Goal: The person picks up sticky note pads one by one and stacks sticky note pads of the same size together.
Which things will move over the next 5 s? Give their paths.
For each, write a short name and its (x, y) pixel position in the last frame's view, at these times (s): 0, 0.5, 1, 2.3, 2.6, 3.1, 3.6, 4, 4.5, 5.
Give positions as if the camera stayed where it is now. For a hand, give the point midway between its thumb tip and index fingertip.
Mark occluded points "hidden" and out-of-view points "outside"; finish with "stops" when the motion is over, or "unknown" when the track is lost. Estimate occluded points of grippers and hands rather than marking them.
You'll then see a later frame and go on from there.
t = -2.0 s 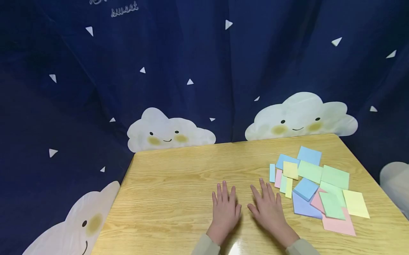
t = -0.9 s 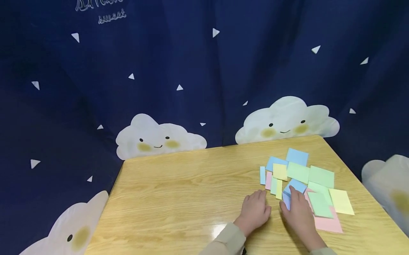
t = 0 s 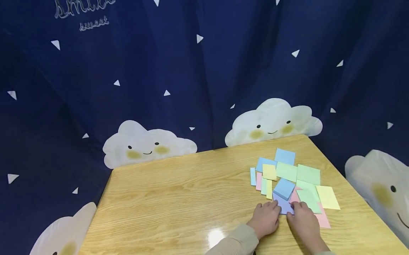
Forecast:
purple square sticky note pad: (284, 204) (283, 204) (279, 209) (255, 217) (248, 216) (240, 217) (240, 216) (234, 215) (228, 213) (228, 213)
blue rectangular sticky note pad: (284, 188) (284, 188) (280, 192) (276, 198) stops
left hand: (281, 213) (282, 214) (280, 223) (250, 221) (243, 220) (231, 213) (236, 221) (229, 219) (222, 218) (225, 219)
right hand: (293, 209) (290, 212) (291, 212) (261, 219) (253, 217) (246, 214) (252, 218) (245, 220) (239, 219) (240, 219)

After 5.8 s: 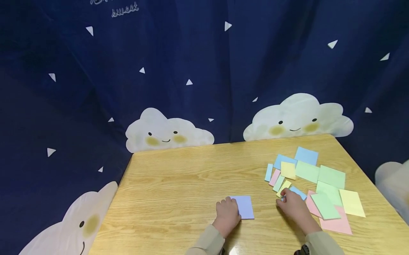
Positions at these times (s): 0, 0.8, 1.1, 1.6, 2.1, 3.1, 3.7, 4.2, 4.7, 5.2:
blue rectangular sticky note pad: (297, 196) (292, 197) (292, 197) (293, 200) (292, 201) (289, 204) (285, 208) (282, 210) (283, 209) (278, 208)
right hand: (281, 198) (297, 195) (296, 195) (293, 194) (292, 201) (290, 202) (285, 207) (285, 209) (284, 209) (278, 209)

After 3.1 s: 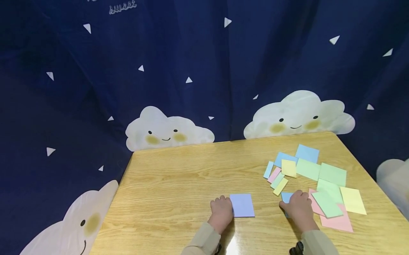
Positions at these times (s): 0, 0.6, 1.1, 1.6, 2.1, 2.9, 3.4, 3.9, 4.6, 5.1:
blue rectangular sticky note pad: (289, 203) (285, 206) (283, 209) (284, 208) (279, 207) stops
right hand: (291, 200) (286, 205) (286, 207) (284, 207) (279, 207) (278, 206) (303, 195) (324, 206) stops

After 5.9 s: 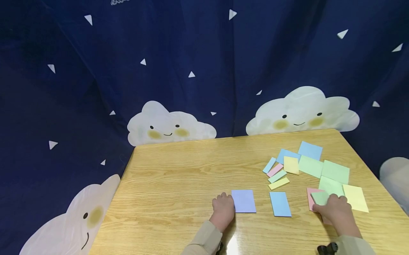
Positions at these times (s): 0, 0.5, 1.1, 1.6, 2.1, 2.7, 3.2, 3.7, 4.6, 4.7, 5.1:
green rectangular sticky note pad: (325, 201) (321, 199) (317, 198) (315, 200) (311, 199) (306, 198) (300, 198) (290, 200) (280, 202) stops
right hand: (324, 205) (319, 203) (316, 200) (314, 201) unknown

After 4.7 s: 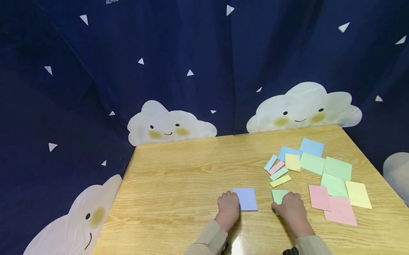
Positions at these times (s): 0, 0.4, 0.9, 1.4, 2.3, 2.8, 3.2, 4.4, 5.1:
right hand: (284, 203) (283, 203) (284, 202) (296, 194) (313, 191) (322, 192) (322, 193) (321, 202) (317, 198)

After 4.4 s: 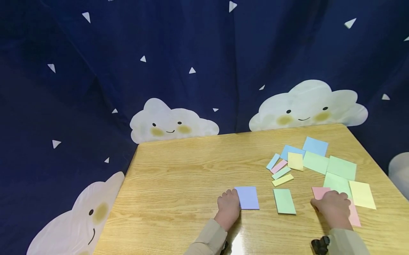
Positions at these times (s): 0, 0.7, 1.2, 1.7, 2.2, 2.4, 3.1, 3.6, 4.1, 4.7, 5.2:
pink rectangular sticky note pad: (323, 198) (322, 196) (321, 194) (320, 194) (317, 192) (315, 192) (306, 194) (294, 194) (288, 196) (284, 198) (284, 199)
right hand: (324, 202) (320, 198) (320, 195) (319, 195) (318, 193) (315, 192) (304, 194) (294, 195) (289, 197) (286, 200) (285, 200)

